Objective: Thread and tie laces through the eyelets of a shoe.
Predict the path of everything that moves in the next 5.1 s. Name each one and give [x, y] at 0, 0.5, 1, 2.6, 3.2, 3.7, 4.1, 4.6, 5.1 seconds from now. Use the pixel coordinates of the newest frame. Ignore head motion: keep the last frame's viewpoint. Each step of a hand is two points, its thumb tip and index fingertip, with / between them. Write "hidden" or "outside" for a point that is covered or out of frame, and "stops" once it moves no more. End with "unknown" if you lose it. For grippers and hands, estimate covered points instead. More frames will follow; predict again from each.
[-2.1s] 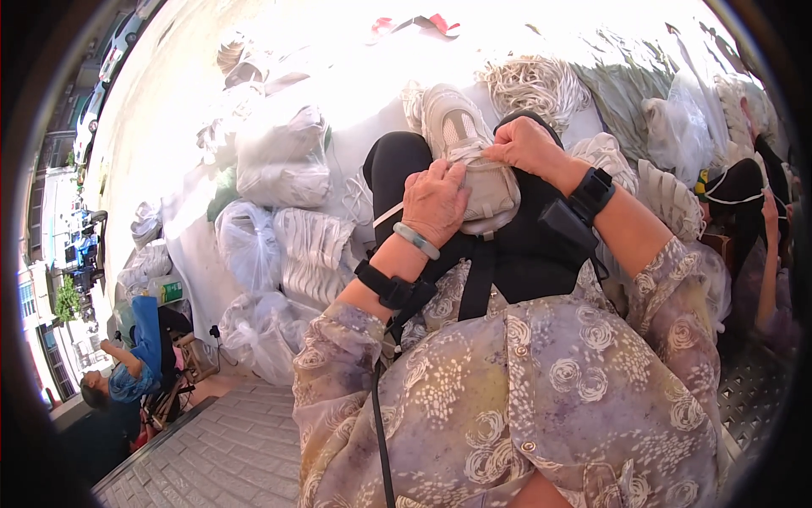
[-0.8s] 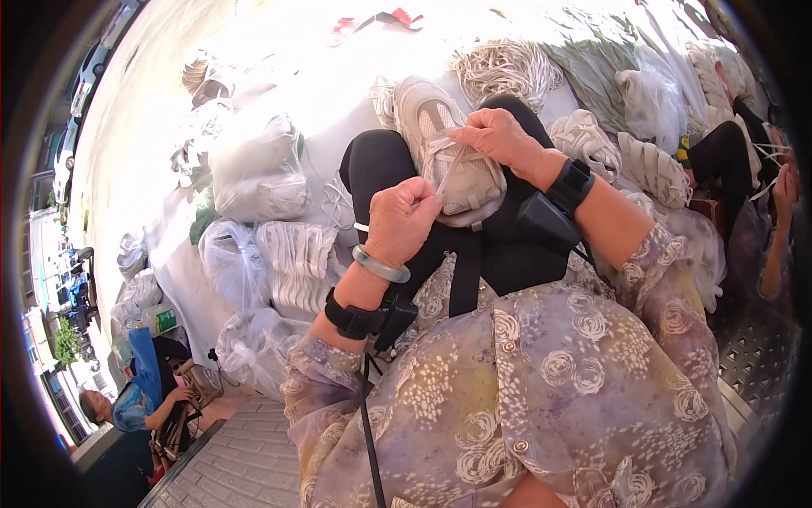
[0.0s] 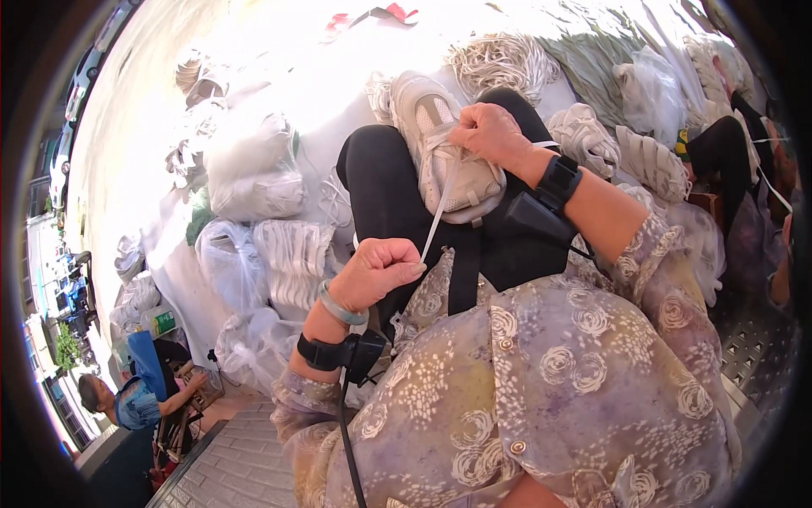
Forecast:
white flat shoelace: [449, 165] [452, 166] [452, 154] [454, 149] [443, 142] stops
left hand: [421, 267]/[410, 278] [422, 311]/[407, 318] [396, 296]/[381, 305] [194, 306]/[200, 317] [414, 147]/[417, 165] [427, 161]/[434, 163] [412, 162]/[415, 160] [406, 157]/[404, 150] [420, 153]/[401, 153]
right hand: [453, 136]/[471, 139] [455, 137]/[459, 135] [482, 143]/[472, 132] unknown

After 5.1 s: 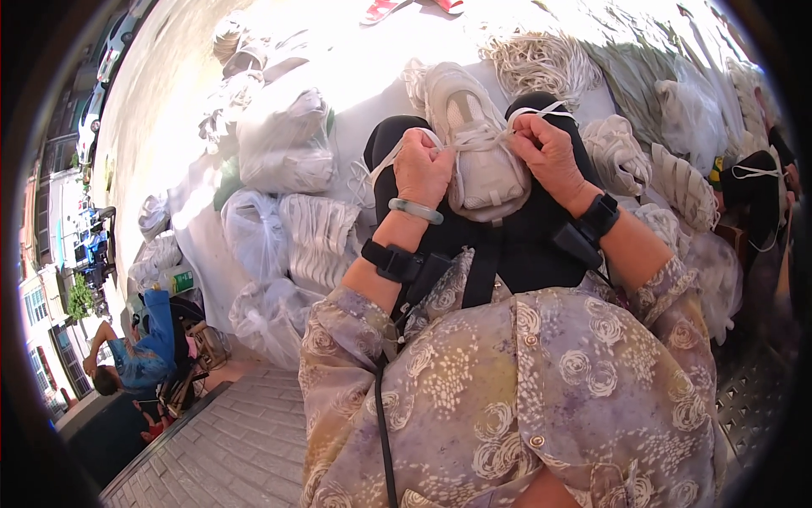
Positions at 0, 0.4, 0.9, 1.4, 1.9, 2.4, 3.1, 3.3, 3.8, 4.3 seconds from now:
white flat shoelace: [477, 140] [454, 148] [444, 149] [476, 148] [483, 141] [486, 140] [479, 144] [481, 144] [506, 134] [506, 144]
left hand: [451, 147]/[432, 146] [466, 175]/[446, 152] [448, 167]/[453, 153] [445, 173]/[449, 152] [446, 154]/[440, 136] [460, 145]/[458, 137] [421, 127]/[426, 117] [449, 140]/[450, 134] [490, 149]/[486, 145] [492, 152]/[488, 144]
right hand: [514, 138]/[514, 129] [483, 153]/[484, 152] [464, 158]/[466, 159] [559, 170]/[568, 175] [620, 189]/[626, 187] [536, 172]/[537, 152] [560, 163]/[561, 157] [647, 172]/[650, 167] [522, 176]/[526, 142] [515, 161]/[512, 144]

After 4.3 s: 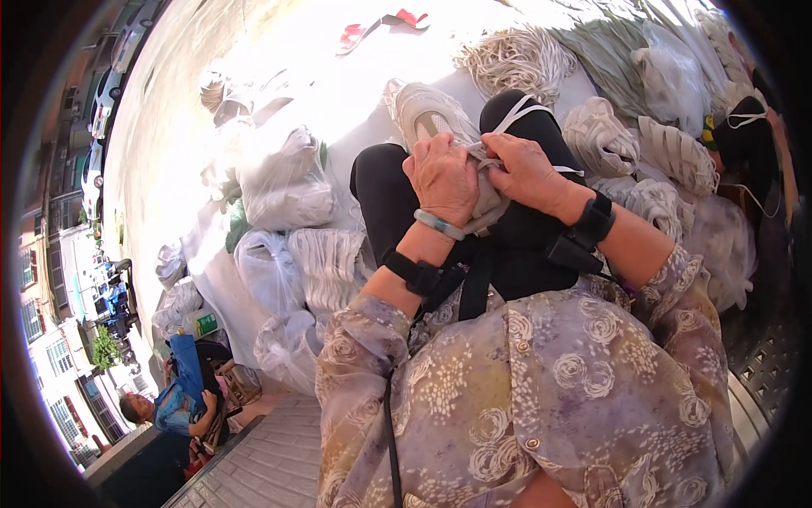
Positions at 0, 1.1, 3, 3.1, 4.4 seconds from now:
beige sneaker: [454, 146] [448, 159] [460, 151] [458, 151] [433, 162]
white flat shoelace: [482, 151] [450, 161] [459, 156] [457, 158] [386, 207]
left hand: [469, 162]/[465, 155] [291, 316]/[288, 317] [442, 218]/[433, 215] [434, 222]/[424, 221] [241, 292]/[242, 296]
right hand: [493, 166]/[487, 151] [492, 176]/[487, 132] [495, 164]/[500, 154] [498, 172]/[501, 158] [608, 109]/[602, 105]

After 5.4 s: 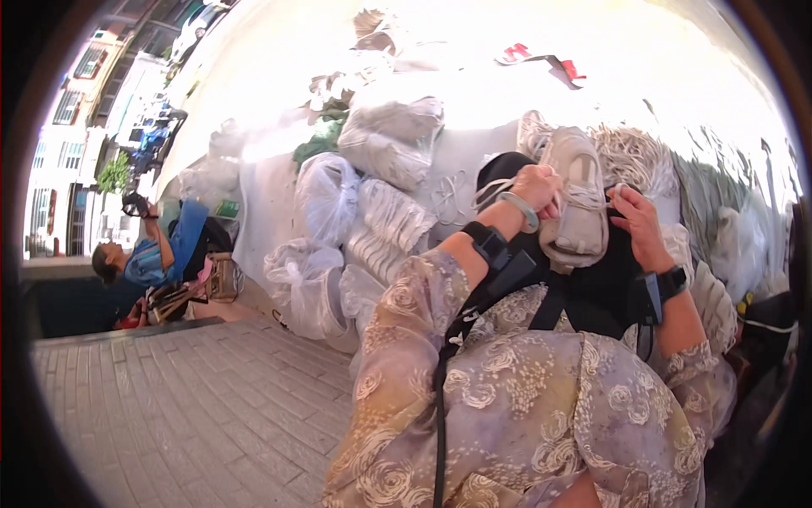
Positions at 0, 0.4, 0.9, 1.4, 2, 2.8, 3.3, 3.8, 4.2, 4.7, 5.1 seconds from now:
white flat shoelace: [580, 198] [586, 202] [584, 200] [580, 199] [580, 200] [575, 196] [554, 191] [600, 210] [598, 205] [589, 202] [594, 207]
left hand: [561, 184]/[558, 195] [559, 204]/[556, 216] [555, 184]/[551, 191] [549, 190]/[548, 189] [552, 190]/[551, 188] [569, 220]/[560, 196] [555, 213]/[556, 209] [587, 221]/[590, 209] [602, 238]/[601, 235] [589, 242]/[588, 241] [579, 228]/[578, 220]
right hand: [619, 197]/[611, 197] [618, 219]/[617, 221] [609, 202]/[611, 208] [602, 210]/[612, 206] [604, 212]/[617, 208] [589, 219]/[587, 212] [569, 214]/[569, 206] [624, 241]/[622, 236] [620, 244]/[619, 240] [612, 253]/[608, 240] [604, 238]/[609, 224]

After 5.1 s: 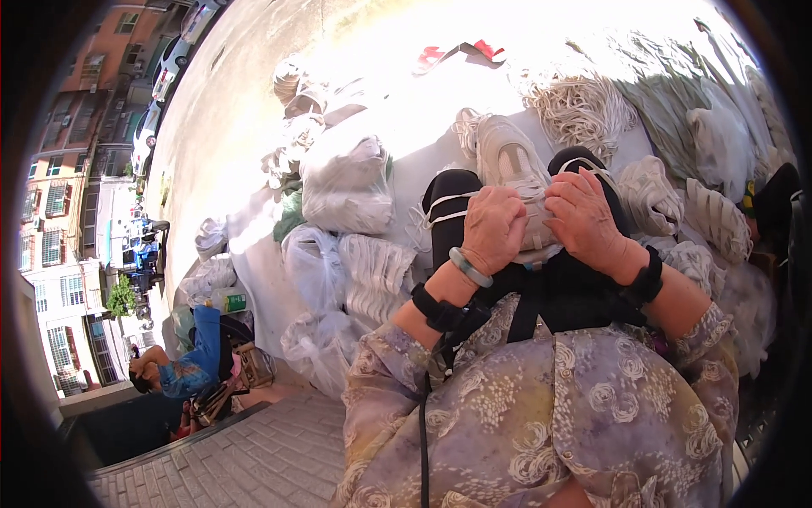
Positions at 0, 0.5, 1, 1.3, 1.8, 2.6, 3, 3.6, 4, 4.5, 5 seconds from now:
left hand: [524, 224]/[521, 217] [509, 219]/[505, 209] [511, 217]/[508, 211] [520, 219]/[519, 213] [516, 214]/[515, 210] [518, 213]/[518, 208] [523, 216]/[523, 211] [521, 206]/[521, 199] [527, 208]/[529, 198] [526, 209]/[530, 201] [498, 200]/[495, 189]
right hand: [553, 223]/[551, 208] [551, 224]/[558, 205] [550, 224]/[557, 207] [556, 225]/[563, 208] [555, 222]/[560, 206] [557, 221]/[559, 205] [558, 220]/[560, 203] [550, 213]/[547, 205] [543, 209]/[540, 205] [542, 205]/[539, 203] [659, 204]/[661, 204]

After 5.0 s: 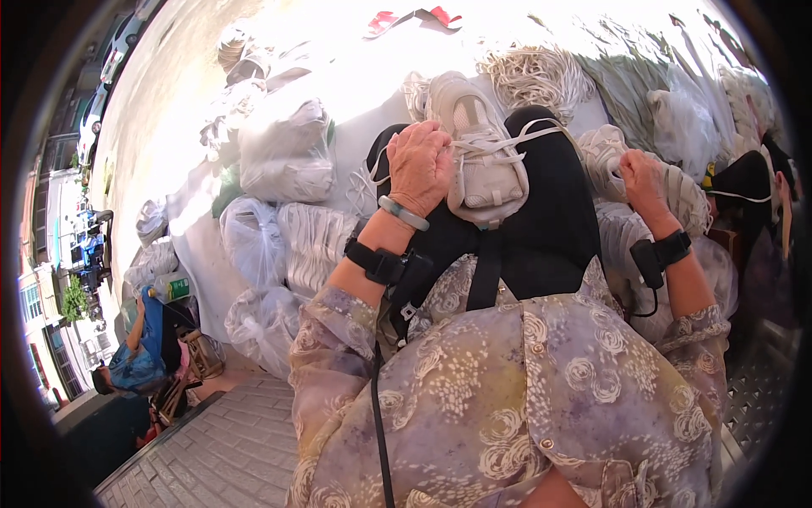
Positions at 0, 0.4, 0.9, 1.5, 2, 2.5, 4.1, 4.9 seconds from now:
left hand: [449, 155]/[447, 144] [470, 150]/[471, 140] [447, 153]/[448, 150] [400, 141]/[408, 141] [423, 150]/[426, 147] [421, 149]/[417, 138] [465, 166]/[468, 154] [456, 168]/[452, 163]
right hand: [621, 169]/[623, 169] [536, 165]/[537, 160] [504, 166]/[505, 162] [660, 165]/[662, 164] [572, 167]/[571, 151] [514, 165]/[518, 166] [536, 170]/[538, 176] [530, 169]/[530, 177]

